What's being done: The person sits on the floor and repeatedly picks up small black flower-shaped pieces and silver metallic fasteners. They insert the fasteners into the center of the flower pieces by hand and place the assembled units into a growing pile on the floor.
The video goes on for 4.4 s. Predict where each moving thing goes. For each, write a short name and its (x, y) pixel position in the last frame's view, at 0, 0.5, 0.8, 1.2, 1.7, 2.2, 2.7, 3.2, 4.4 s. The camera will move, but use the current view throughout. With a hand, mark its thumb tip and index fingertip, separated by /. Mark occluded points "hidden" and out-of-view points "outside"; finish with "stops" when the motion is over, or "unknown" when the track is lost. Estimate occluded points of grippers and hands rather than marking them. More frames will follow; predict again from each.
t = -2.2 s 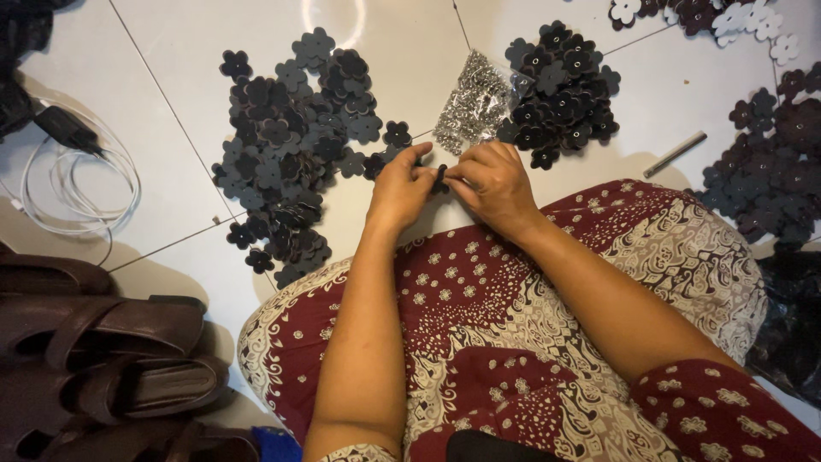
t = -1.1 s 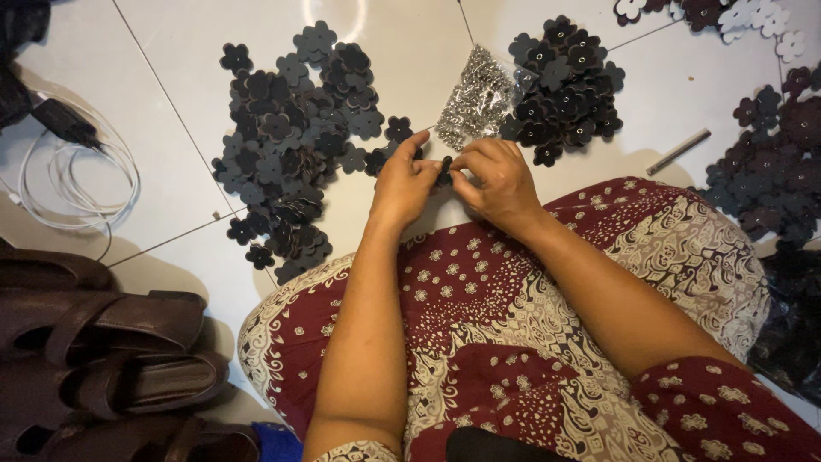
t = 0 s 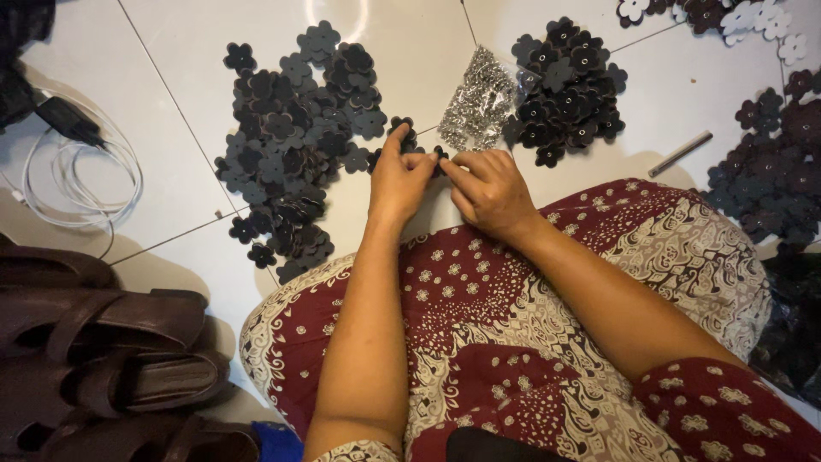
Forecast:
black flower piece: (439, 160) (445, 160) (443, 169) (444, 172) (566, 109) hidden hidden hidden hidden
black flower piece: hidden hidden hidden hidden (410, 158) (410, 156) (413, 158) (414, 154) (448, 158)
left hand: (433, 158)/(402, 128) (439, 166)/(419, 117) (446, 174)/(437, 131) (444, 179)/(442, 137) (408, 149)/(404, 127) (416, 172)/(406, 143) (410, 177)/(407, 143) (417, 173)/(407, 143) (442, 161)/(447, 147)
right hand: (453, 186)/(447, 163) (457, 165)/(456, 145) (453, 174)/(452, 167) (457, 177)/(460, 173) (550, 106)/(560, 104) (467, 165)/(470, 161) (471, 166)/(468, 160) (471, 168)/(471, 162) (459, 165)/(458, 158)

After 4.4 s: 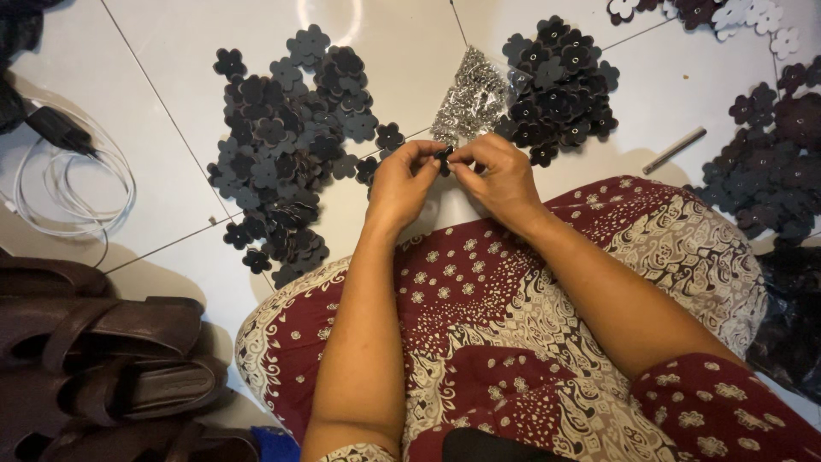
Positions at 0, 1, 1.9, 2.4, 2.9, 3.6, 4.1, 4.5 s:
black flower piece: (443, 159) (450, 165) (447, 170) (500, 121) (555, 90) hidden hidden hidden
left hand: (437, 162)/(441, 148) (446, 174)/(450, 159) (439, 173)/(439, 164) (403, 161)/(390, 145) (392, 178)/(377, 156) (418, 154)/(409, 129) (421, 150)/(415, 141) (407, 154)/(403, 146)
right hand: (454, 165)/(453, 159) (453, 172)/(456, 153) (450, 177)/(457, 156) (505, 133)/(506, 114) (553, 104)/(560, 82) (473, 157)/(470, 143) (468, 157)/(471, 150) (447, 172)/(446, 159)

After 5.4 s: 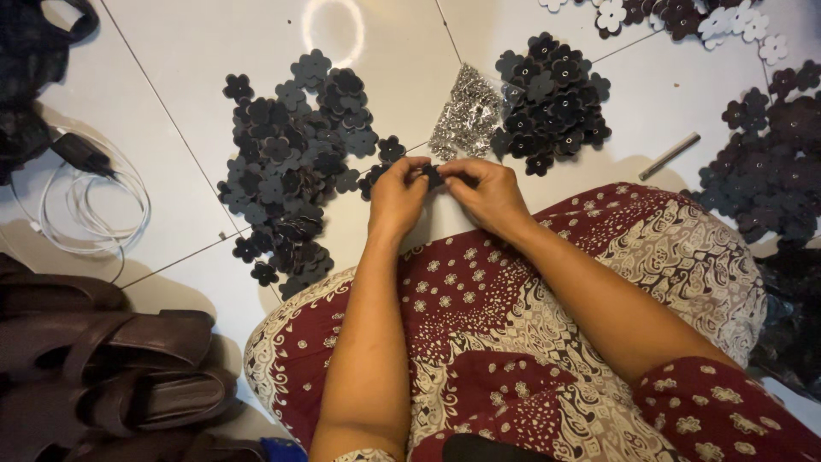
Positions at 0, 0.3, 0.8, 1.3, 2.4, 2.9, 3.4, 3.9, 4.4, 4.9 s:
black flower piece: (431, 176) (434, 175) (436, 175) (438, 175) (442, 177) (446, 183) (527, 123) hidden hidden hidden
black flower piece: hidden hidden hidden hidden hidden hidden hidden (392, 164) (395, 157) (408, 162)
left hand: (423, 178)/(424, 161) (433, 179)/(435, 159) (433, 178)/(435, 160) (429, 178)/(433, 159) (440, 186)/(440, 162) (444, 192)/(445, 167) (400, 179)/(388, 157) (400, 179)/(386, 161) (379, 149)/(378, 140) (417, 162)/(415, 151)
right hand: (449, 180)/(443, 170) (448, 184)/(442, 173) (446, 181)/(448, 171) (447, 179)/(449, 171) (449, 187)/(449, 169) (451, 189)/(453, 171) (540, 137)/(539, 114) (468, 173)/(472, 168) stops

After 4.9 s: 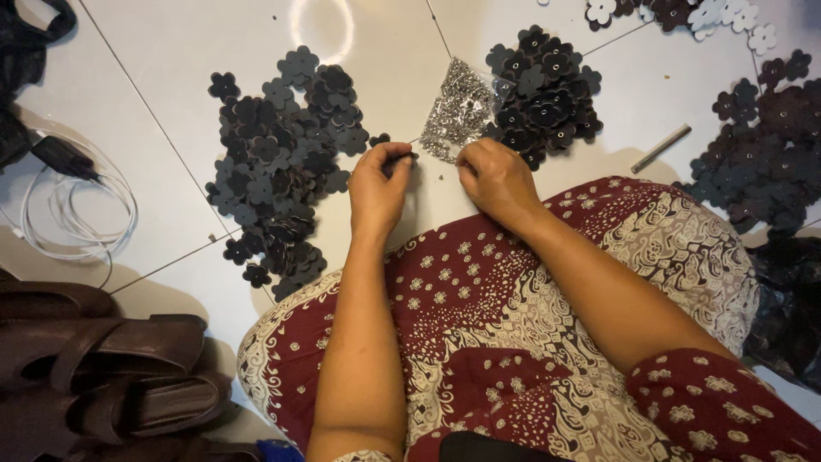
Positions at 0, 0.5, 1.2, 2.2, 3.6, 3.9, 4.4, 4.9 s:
black flower piece: (399, 159) (401, 150) (392, 146) (435, 163) (437, 181) (441, 179) (496, 130) hidden
left hand: (407, 159)/(405, 148) (403, 163)/(388, 134) (391, 153)/(388, 140) (427, 170)/(429, 159) (434, 185)/(433, 175) (440, 184)/(439, 172) (397, 181)/(383, 168) (384, 203)/(378, 184)
right hand: (462, 165)/(466, 163) (455, 165)/(453, 156) (444, 176)/(439, 170) (444, 169)/(443, 165) (443, 187)/(442, 164) (447, 183)/(446, 165) (503, 140)/(503, 109) (445, 181)/(446, 177)

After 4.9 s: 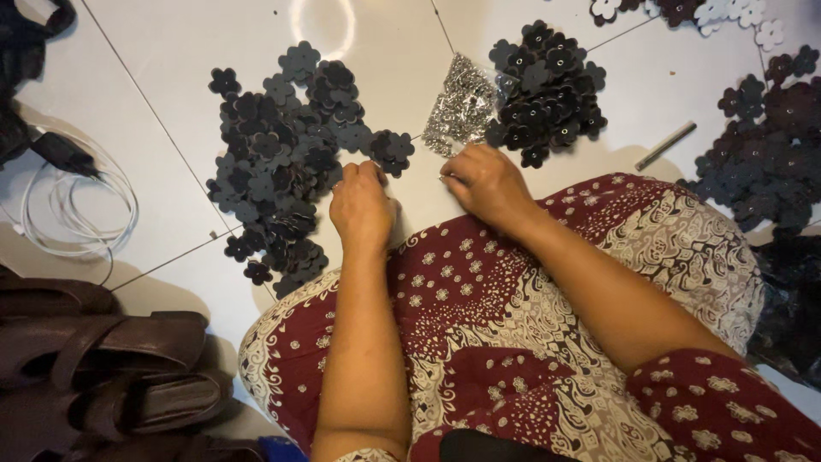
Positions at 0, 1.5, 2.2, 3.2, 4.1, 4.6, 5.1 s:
black flower piece: hidden (382, 165) (379, 165) (403, 152) (434, 163) (443, 167) (431, 176)
small silver fastener: (443, 177) (432, 192) (433, 185) (434, 176) (436, 165) hidden hidden
left hand: (385, 200)/(379, 180) (387, 178)/(374, 149) (386, 181)/(379, 166) (392, 148)/(387, 135) (428, 169)/(424, 143) (437, 179)/(437, 152) (431, 182)/(431, 156)
right hand: (446, 178)/(448, 173) (435, 191)/(435, 187) (437, 189)/(436, 184) (440, 181)/(436, 176) (443, 173)/(440, 166) (447, 175)/(453, 161) (443, 182)/(443, 167)

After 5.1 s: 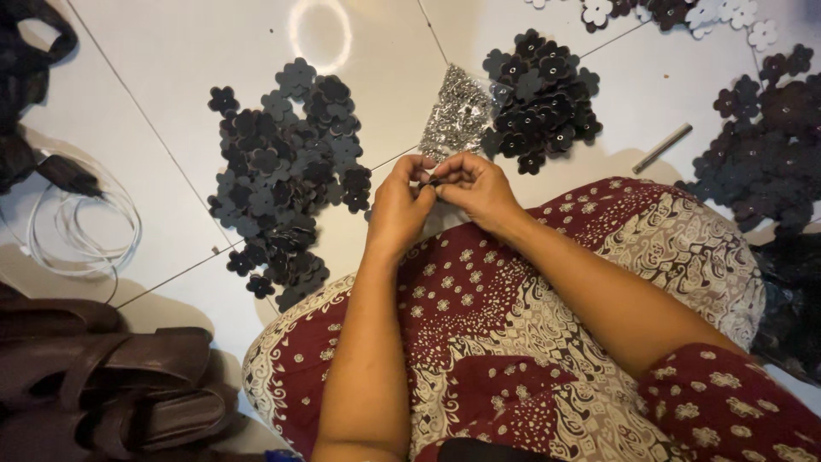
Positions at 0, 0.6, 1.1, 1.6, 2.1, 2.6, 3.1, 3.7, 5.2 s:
black flower piece: (428, 184) (488, 139) hidden hidden hidden hidden hidden hidden hidden
black flower piece: hidden hidden (352, 175) (366, 171) (410, 171) (415, 184) (418, 170) (430, 171) (429, 179)
left hand: (429, 189)/(428, 164) (402, 172)/(386, 148) (366, 190)/(351, 166) (370, 176)/(361, 160) (418, 175)/(414, 162) (425, 173)/(421, 174) (401, 152)/(413, 156) (427, 176)/(429, 166) (432, 189)/(433, 166)
right hand: (441, 189)/(440, 174) (493, 148)/(495, 132) (479, 344)/(469, 354) unknown

